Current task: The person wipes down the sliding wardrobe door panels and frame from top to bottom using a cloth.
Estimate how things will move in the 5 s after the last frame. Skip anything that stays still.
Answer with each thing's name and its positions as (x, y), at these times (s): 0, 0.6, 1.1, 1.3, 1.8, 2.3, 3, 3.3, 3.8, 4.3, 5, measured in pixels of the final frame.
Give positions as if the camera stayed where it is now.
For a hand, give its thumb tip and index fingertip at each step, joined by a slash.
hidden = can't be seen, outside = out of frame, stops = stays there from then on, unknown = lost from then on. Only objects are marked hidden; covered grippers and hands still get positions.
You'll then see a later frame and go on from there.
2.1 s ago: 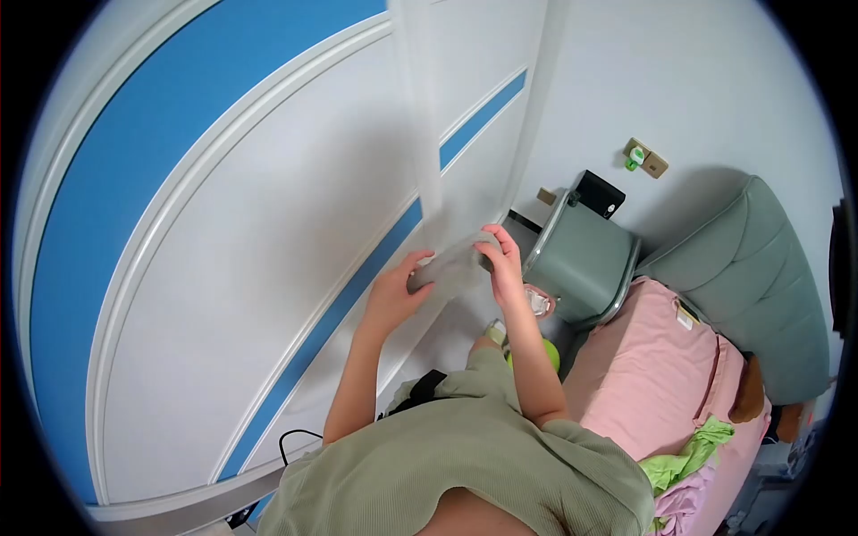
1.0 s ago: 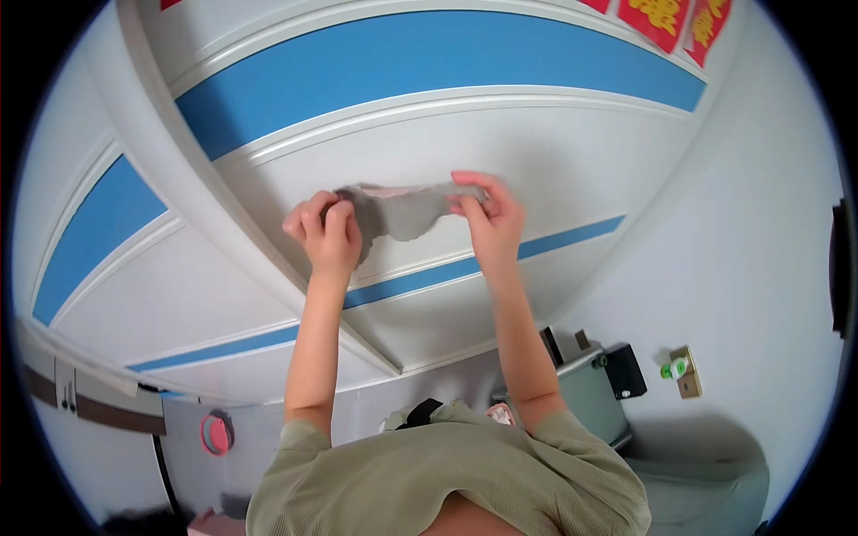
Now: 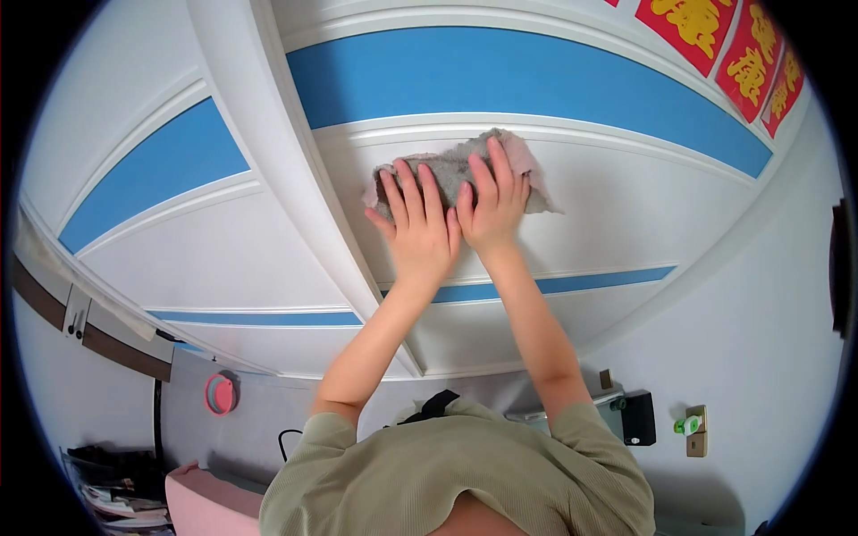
gray and pink cleaning cloth: (452, 174) (413, 89) (408, 45) (487, 73) (425, 43) (472, 140) (481, 41) (593, 47) (505, 76) (590, 88) (653, 106)
left hand: (445, 209)/(422, 168) (410, 124)/(371, 89) (416, 71)/(367, 32) (482, 101)/(465, 49) (431, 76)/(393, 29) (463, 169)/(451, 128) (473, 74)/(457, 16) (579, 66)/(584, 16) (486, 106)/(463, 63) (576, 112)/(593, 64) (637, 131)/(647, 89)
right hand: (468, 179)/(472, 149) (415, 123)/(395, 68) (410, 67)/(380, 10) (486, 91)/(494, 31) (433, 60)/(423, 1) (465, 160)/(477, 112) (470, 65)/(467, 10) (585, 49)/(607, 5) (486, 100)/(489, 42) (587, 94)/(607, 50) (642, 121)/(661, 80)

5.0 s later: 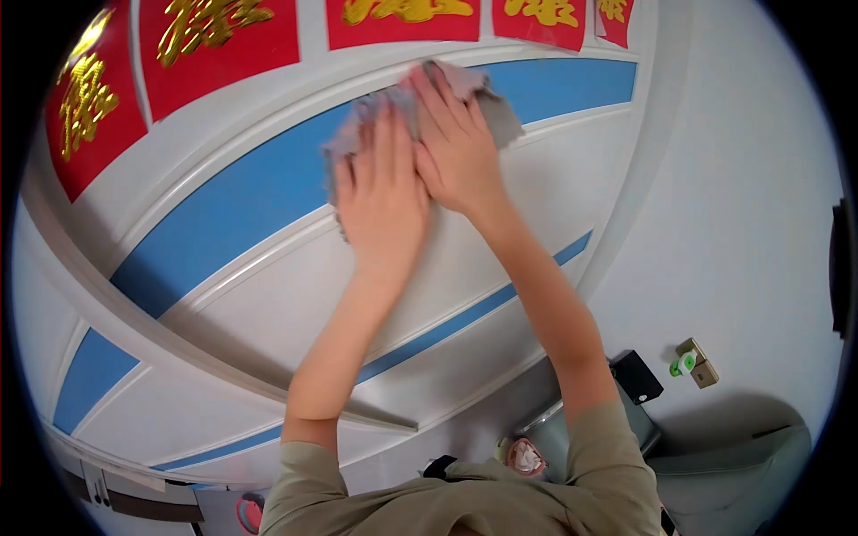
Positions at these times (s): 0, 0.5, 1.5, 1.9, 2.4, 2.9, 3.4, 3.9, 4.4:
gray and pink cleaning cloth: (416, 123) (510, 150) (548, 123) (565, 113) (602, 119) (624, 79) (638, 69) (636, 95) (644, 62)
left hand: (413, 163)/(396, 112) (502, 177)/(503, 139) (545, 154)/(542, 119) (566, 144)/(560, 106) (591, 148)/(596, 117) (619, 101)/(624, 70) (630, 94)/(638, 64) (629, 117)/(632, 87) (640, 82)/(639, 52)
right hand: (414, 147)/(410, 88) (506, 162)/(524, 122) (544, 143)/(553, 101) (568, 126)/(569, 91) (600, 126)/(610, 94) (621, 81)/(632, 53) (640, 73)/(652, 46) (637, 96)/(646, 69) (644, 63)/(651, 38)

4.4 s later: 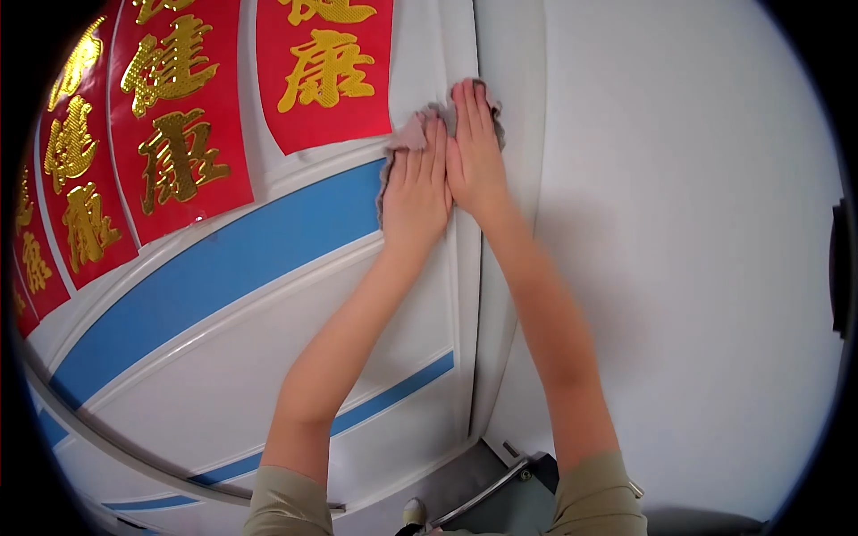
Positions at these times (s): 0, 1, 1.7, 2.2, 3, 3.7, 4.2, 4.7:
gray and pink cleaning cloth: (448, 137) (439, 308) (356, 330) (268, 320) (263, 355) (205, 365) (197, 387) (220, 430)
left hand: (447, 171)/(434, 125) (432, 335)/(435, 301) (358, 354)/(350, 327) (274, 340)/(257, 311) (263, 370)/(246, 346) (217, 377)/(190, 355) (205, 403)/(182, 379) (229, 441)/(209, 423)
right hand: (450, 138)/(459, 90) (441, 302)/(451, 270) (354, 334)/(355, 299) (269, 328)/(265, 286) (269, 365)/(263, 333) (213, 376)/(188, 351) (210, 402)/(191, 375) (227, 442)/(206, 426)

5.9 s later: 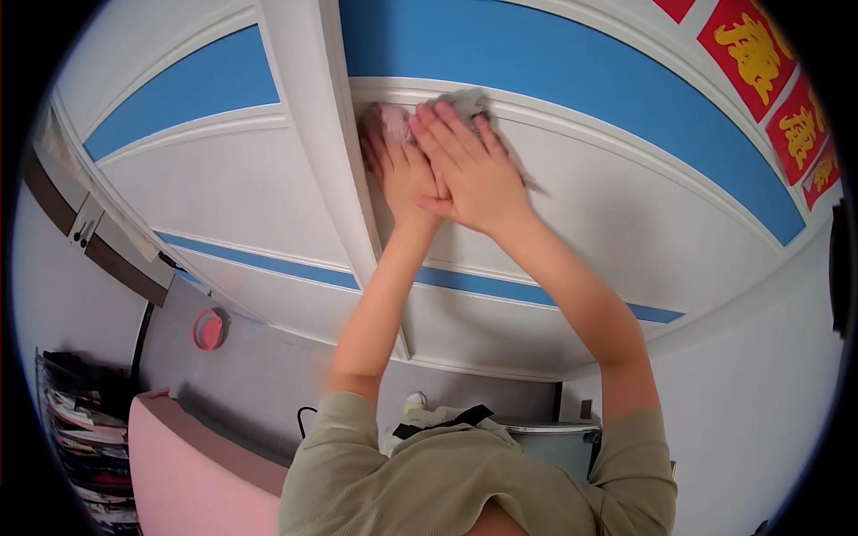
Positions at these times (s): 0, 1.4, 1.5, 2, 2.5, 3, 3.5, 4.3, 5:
gray and pink cleaning cloth: (429, 134) (453, 174) (457, 177) (459, 257) (506, 239) (583, 196) (558, 274) (593, 283) (633, 288)
left hand: (441, 147)/(406, 120) (451, 190)/(419, 155) (453, 187)/(424, 152) (453, 266)/(435, 238) (503, 247)/(495, 216) (577, 208)/(574, 168) (550, 285)/(553, 258) (580, 291)/(591, 269) (619, 297)/(632, 276)
right hand: (417, 202)/(416, 123) (449, 213)/(445, 154) (455, 216)/(452, 160) (456, 286)/(451, 247) (495, 264)/(507, 225) (563, 224)/(598, 177) (539, 293)/(567, 263) (579, 296)/(603, 270) (621, 299)/(644, 275)

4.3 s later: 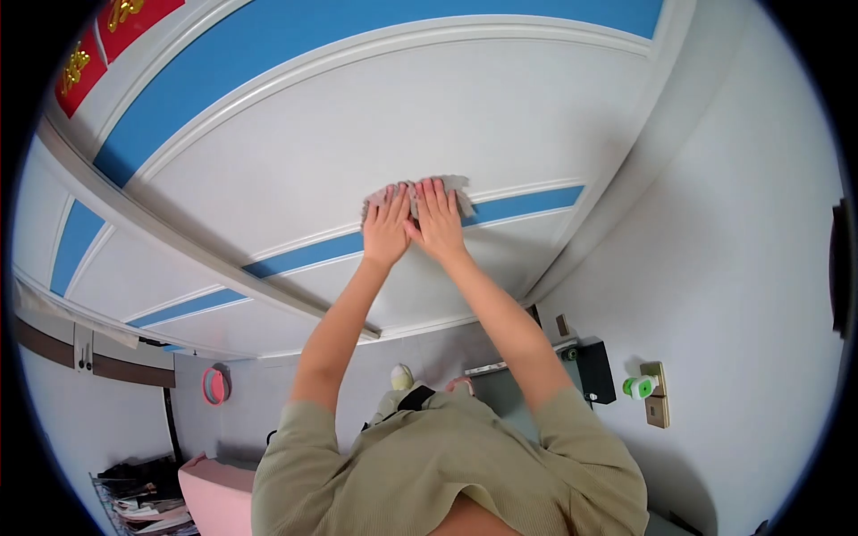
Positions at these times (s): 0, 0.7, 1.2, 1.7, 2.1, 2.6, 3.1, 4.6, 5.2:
gray and pink cleaning cloth: (414, 202) (470, 186) (508, 115) (528, 166) (568, 133) (589, 146) (594, 160) (570, 184) (555, 190)
left hand: (407, 216)/(405, 190) (459, 203)/(459, 174) (504, 131)/(493, 93) (511, 193)/(518, 165) (557, 156)/(564, 125) (579, 173)/(584, 145) (569, 189)/(580, 168) (551, 206)/(566, 184) (537, 210)/(553, 188)
right hand: (404, 222)/(416, 185) (459, 203)/(470, 167) (495, 129)/(520, 87) (514, 183)/(539, 144) (549, 137)/(590, 106) (572, 158)/(600, 121) (584, 166)/(617, 145) (561, 190)/(576, 173) (548, 196)/(569, 179)

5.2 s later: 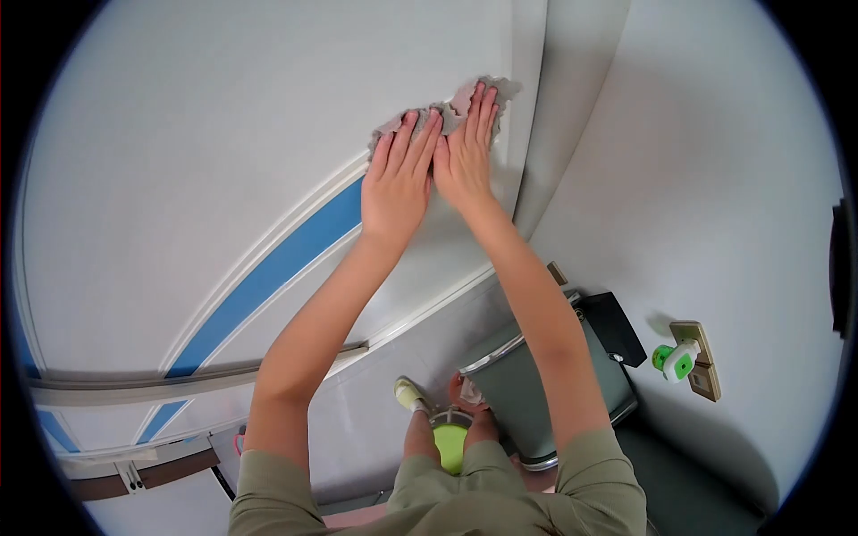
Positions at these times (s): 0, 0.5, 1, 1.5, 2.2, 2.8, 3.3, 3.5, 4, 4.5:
gray and pink cleaning cloth: (444, 123) (421, 179) (367, 184) (364, 220) (309, 295) (220, 353) (249, 342) (247, 349) (183, 365) (206, 344)
left hand: (428, 167)/(435, 122) (404, 221)/(411, 184) (353, 226)/(352, 190) (361, 256)/(352, 230) (323, 309)/(302, 301) (231, 349)/(206, 361) (257, 342)/(233, 348) (254, 347)/(230, 353) (190, 359)/(169, 371) (217, 341)/(193, 346)
right hand: (437, 138)/(463, 96) (414, 190)/(440, 157) (359, 194)/(378, 152) (360, 228)/(373, 195) (314, 293)/(307, 282) (230, 349)/(212, 355) (258, 340)/(241, 341) (258, 346)/(239, 348) (192, 370)/(176, 373) (220, 346)/(201, 343)

